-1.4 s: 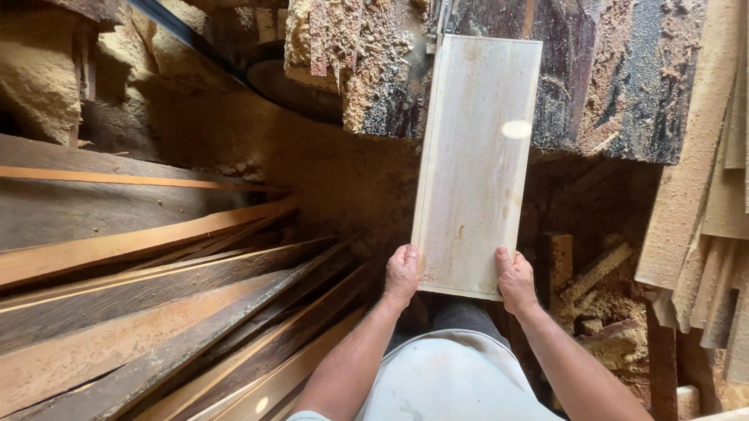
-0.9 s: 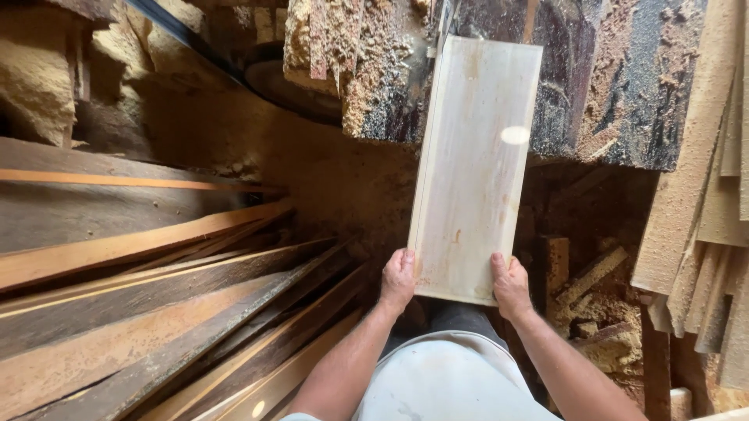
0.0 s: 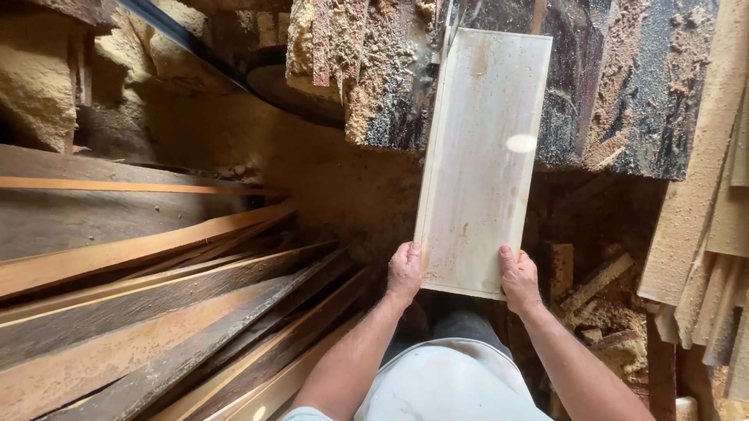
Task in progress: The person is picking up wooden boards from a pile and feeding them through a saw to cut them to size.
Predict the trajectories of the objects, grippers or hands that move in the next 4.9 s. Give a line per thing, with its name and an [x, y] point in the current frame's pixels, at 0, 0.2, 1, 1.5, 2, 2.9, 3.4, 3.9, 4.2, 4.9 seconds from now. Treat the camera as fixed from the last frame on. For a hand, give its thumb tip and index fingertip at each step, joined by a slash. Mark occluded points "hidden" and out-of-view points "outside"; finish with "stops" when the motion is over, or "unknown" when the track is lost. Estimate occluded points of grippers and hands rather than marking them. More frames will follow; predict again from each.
pale wide wooden board: [483, 161] [483, 156] [487, 136] [488, 122] [490, 106] [490, 75] [491, 58] [495, 41] [497, 31] outside
left hand: [413, 245]/[421, 248] [414, 239]/[421, 243] [418, 218]/[425, 223] [419, 203]/[427, 209] [421, 189]/[428, 194] [423, 158]/[430, 167] [438, 178]/[418, 153] [431, 177]/[424, 140] [432, 168]/[425, 132] [436, 142]/[430, 105]
right hand: [503, 240]/[502, 254] [504, 234]/[503, 248] [509, 214]/[508, 229] [511, 199]/[509, 215] [512, 183]/[510, 200] [469, 216]/[497, 161] [471, 201]/[500, 147] [474, 185]/[503, 131] [475, 175]/[504, 121] [477, 146]/[510, 91]

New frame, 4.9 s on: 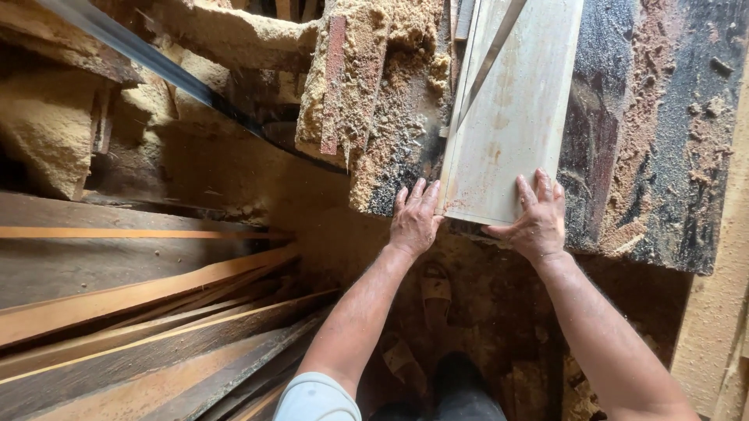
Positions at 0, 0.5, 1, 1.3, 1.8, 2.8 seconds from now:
pale wide wooden board: [514, 91] [515, 75] [516, 59] [516, 52] [522, 34] [527, 9]
left hand: [442, 220]/[437, 185] [445, 203]/[439, 169] [447, 190]/[441, 158] [451, 181]/[443, 153] [452, 165]/[441, 152] [448, 158]/[440, 153]
right hand: [485, 229]/[521, 177] [489, 216]/[522, 163] [490, 200]/[523, 147] [492, 191]/[527, 138] [494, 174]/[530, 122] [498, 148]/[536, 95]

